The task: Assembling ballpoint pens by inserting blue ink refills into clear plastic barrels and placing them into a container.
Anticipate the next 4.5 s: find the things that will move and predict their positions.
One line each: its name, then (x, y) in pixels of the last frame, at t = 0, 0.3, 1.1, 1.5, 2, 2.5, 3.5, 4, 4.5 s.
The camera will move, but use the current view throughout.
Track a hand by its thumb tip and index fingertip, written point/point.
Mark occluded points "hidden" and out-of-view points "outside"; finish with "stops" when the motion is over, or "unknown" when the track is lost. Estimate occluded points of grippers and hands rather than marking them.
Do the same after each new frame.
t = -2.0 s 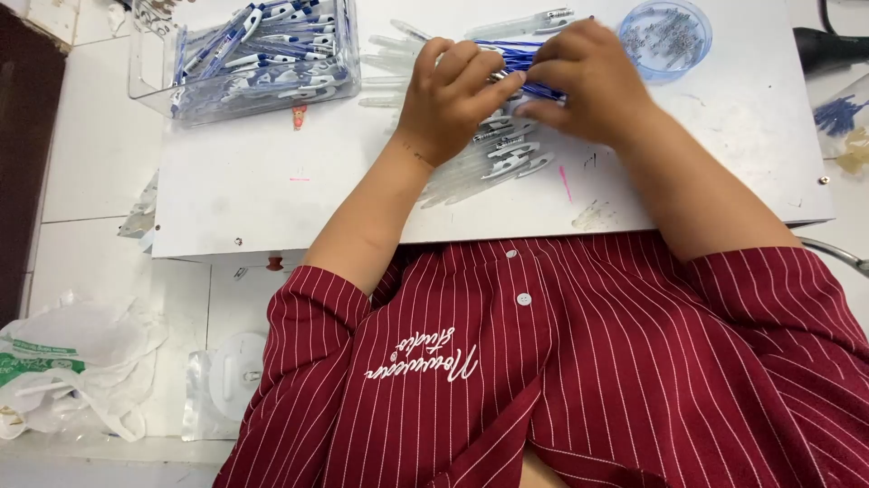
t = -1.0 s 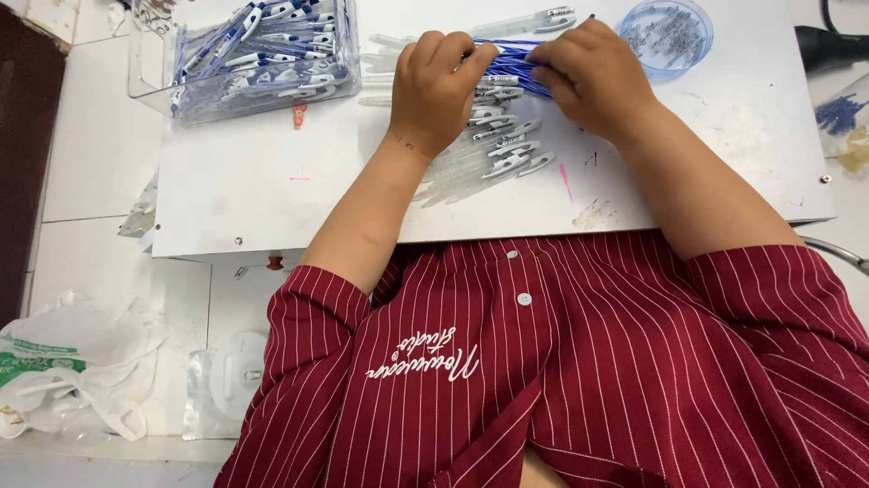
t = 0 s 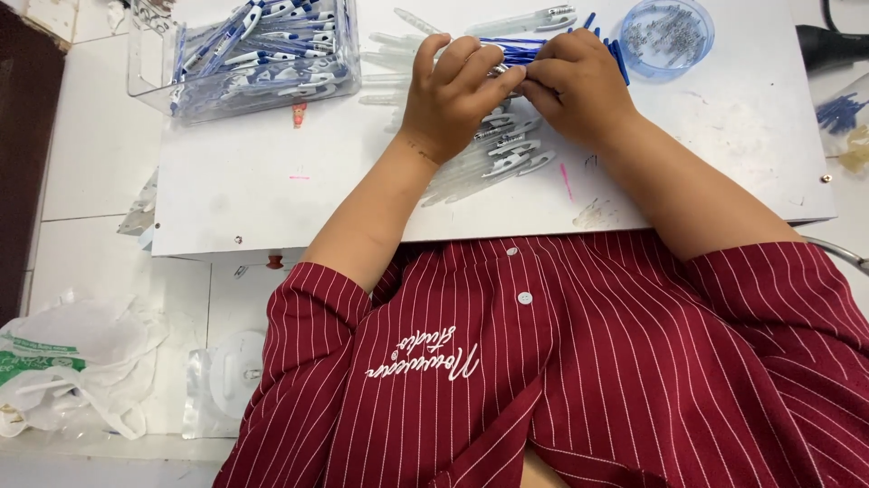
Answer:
left hand: (495, 62)/(515, 73) (466, 75)/(501, 59) (320, 7)/(319, 44) (326, 8)/(322, 84) (328, 9)/(327, 76) (353, 5)/(337, 66) (366, 14)/(342, 95) (336, 9)/(317, 40) (442, 24)/(420, 38)
right hand: (517, 77)/(521, 76) (554, 43)/(553, 37) (520, 107)/(526, 101) (520, 102)/(525, 94) (522, 108)/(526, 97) (523, 103)/(527, 92) (537, 80)/(536, 78) unknown

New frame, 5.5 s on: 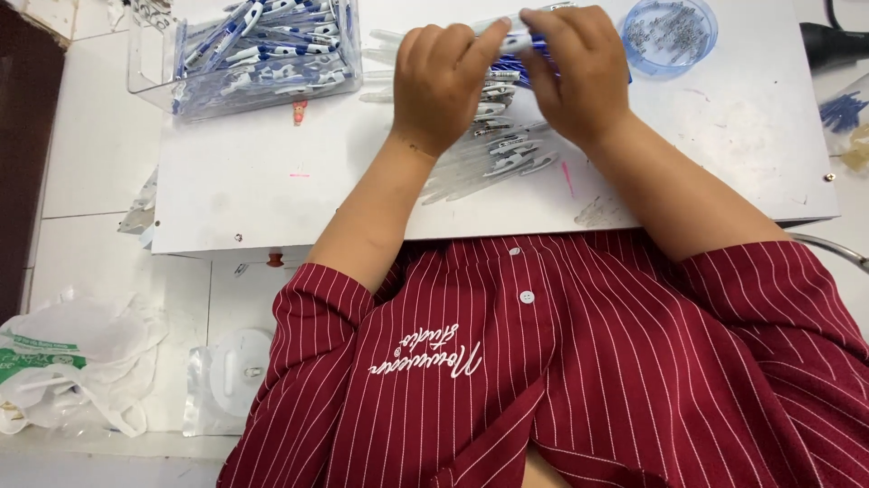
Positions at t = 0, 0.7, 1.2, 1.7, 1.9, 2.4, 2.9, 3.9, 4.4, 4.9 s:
clear ballpoint pen with white clip: (496, 45) (502, 64) (474, 64) (454, 59) (454, 56) (455, 46) (428, 40) (442, 38) (434, 47) hidden
left hand: (479, 43)/(503, 24) (500, 62)/(507, 54) (481, 70)/(534, 43) (469, 74)/(513, 46) (465, 66)/(511, 42) (496, 55)/(522, 61) (428, 48)/(481, 34) (475, 49)/(512, 49) (472, 60)/(486, 35) outside/(319, 9)
right hand: (525, 46)/(524, 15) (549, 42)/(555, 49) (558, 23)/(565, 35) outside (560, 40)/(568, 39) (519, 70)/(527, 59) (573, 24)/(574, 34) (522, 56)/(523, 55) (537, 90)/(540, 78) (541, 112)/(532, 108)

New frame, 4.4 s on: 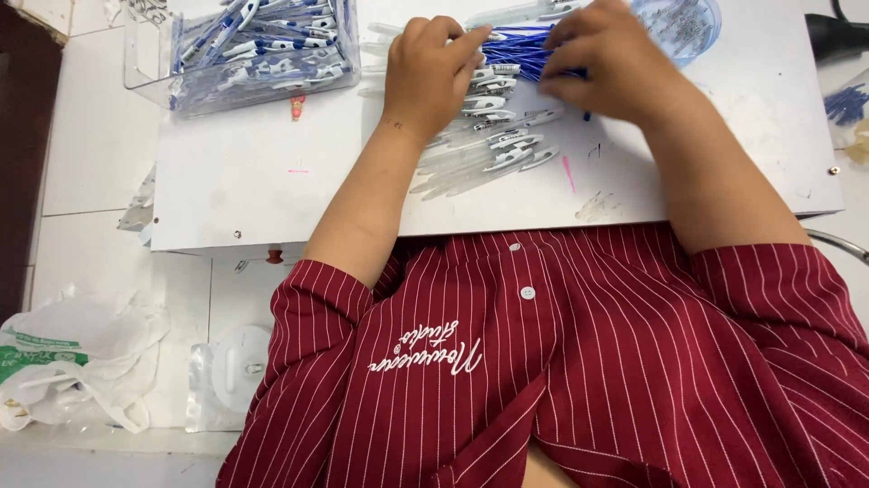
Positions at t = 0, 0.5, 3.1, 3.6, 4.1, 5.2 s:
clear ballpoint pen with white clip: hidden hidden (385, 20) (487, 74) (493, 60) (447, 45)
left hand: (473, 55)/(487, 29) outside/(318, 3) (399, 15)/(382, 34) (515, 68)/(508, 59) (519, 66)/(530, 42) (462, 55)/(495, 37)
right hand: (539, 85)/(542, 73) (543, 108)/(534, 103) (562, 28)/(562, 15) (507, 93)/(513, 74) (535, 70)/(538, 58) (556, 61)/(564, 44)

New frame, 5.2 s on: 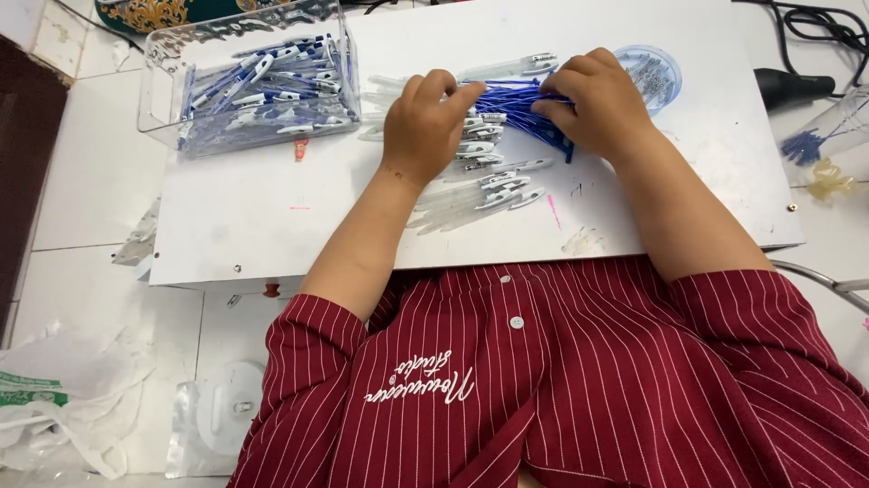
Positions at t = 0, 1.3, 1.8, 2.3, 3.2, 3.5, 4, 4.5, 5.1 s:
clear ballpoint pen with white clip: (437, 92) (454, 107) (450, 97) (446, 110) hidden hidden hidden hidden hidden
clear ballpoint pen with white clip: hidden hidden hidden hidden hidden hidden (424, 89) (470, 112) (476, 124)
left hand: (451, 101)/(480, 86) (488, 105)/(503, 114) (496, 110)/(505, 117) (489, 120)/(501, 118) (331, 47)/(324, 118) (330, 46)/(325, 117) (453, 98)/(427, 87) (497, 118)/(496, 104) (498, 122)/(503, 119)
right hand: (537, 107)/(543, 92) (510, 120)/(511, 111) (508, 122)/(504, 113) (534, 93)/(534, 88) (620, 45)/(629, 59) (607, 52)/(620, 63) (541, 88)/(550, 40) (508, 122)/(516, 113) (515, 124)/(526, 136)

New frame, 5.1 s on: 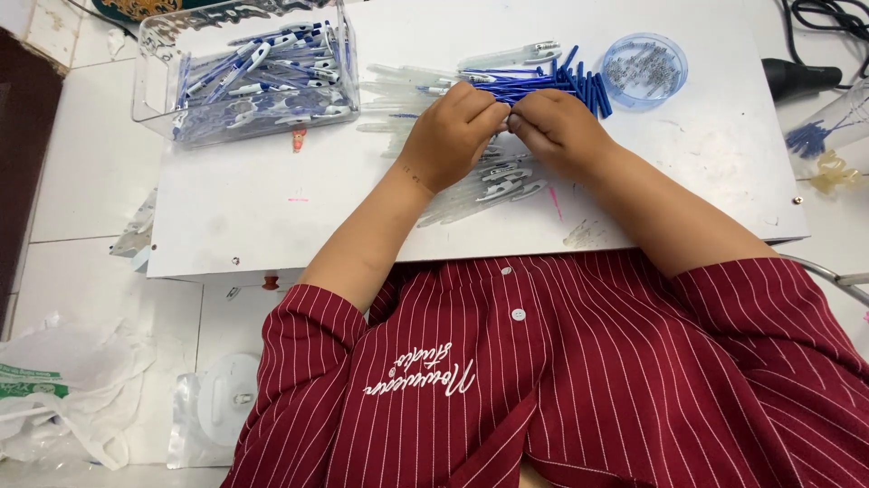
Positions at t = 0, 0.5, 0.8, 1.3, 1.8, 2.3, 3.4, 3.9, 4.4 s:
clear ballpoint pen with white clip: (475, 119) (442, 86) (441, 85) (444, 88) (446, 94) (458, 93) (453, 104) hidden hidden
left hand: (498, 117)/(502, 114) (472, 92)/(483, 88) (469, 90)/(481, 86) (478, 95)/(492, 91) (491, 99)/(485, 84) (494, 103)/(505, 111) (501, 110)/(498, 110) (428, 52)/(416, 32) (331, 39)/(321, 105)
right hand: (514, 120)/(525, 131) (564, 78)/(560, 94) (571, 88)/(562, 91) (526, 94)/(533, 93) (520, 109)/(521, 88) (513, 116)/(510, 109) (527, 114)/(519, 107) (650, 42)/(646, 41) (641, 38)/(650, 41)

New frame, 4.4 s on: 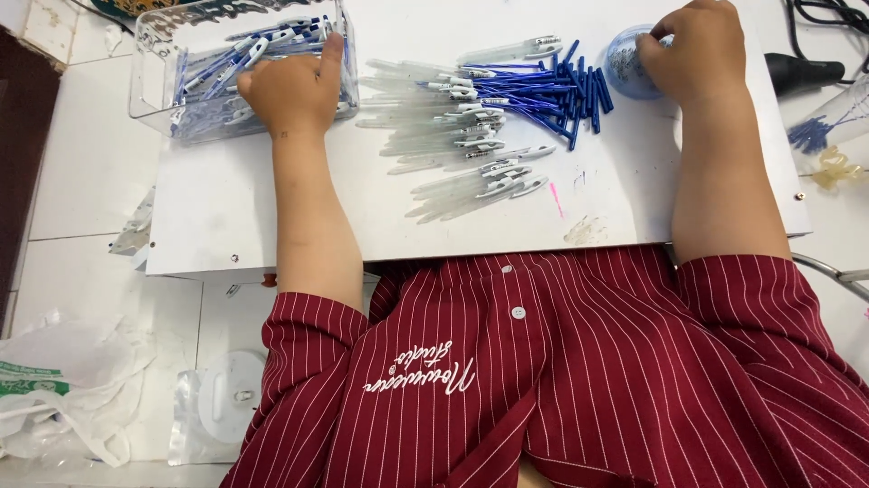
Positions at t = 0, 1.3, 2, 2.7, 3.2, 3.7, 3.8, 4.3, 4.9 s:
clear ballpoint pen with white clip: hidden (467, 107) (453, 95) (452, 94) (448, 86) (456, 93) (456, 93) (412, 79) (438, 83)
left hand: (332, 37)/(322, 103) (496, 117)/(504, 88) (475, 107)/(499, 90) (464, 93)/(502, 71) (498, 98)/(509, 103) (501, 100)/(515, 104) (501, 100)/(512, 104) (449, 65)/(469, 67) (493, 93)/(501, 87)
right hand: (644, 35)/(653, 38) (512, 116)/(509, 106) (540, 92)/(541, 102) (516, 104)/(519, 96) (507, 112)/(514, 94) (510, 110)/(510, 110) (509, 109)/(511, 112) (534, 79)/(525, 75) (523, 96)/(520, 79)

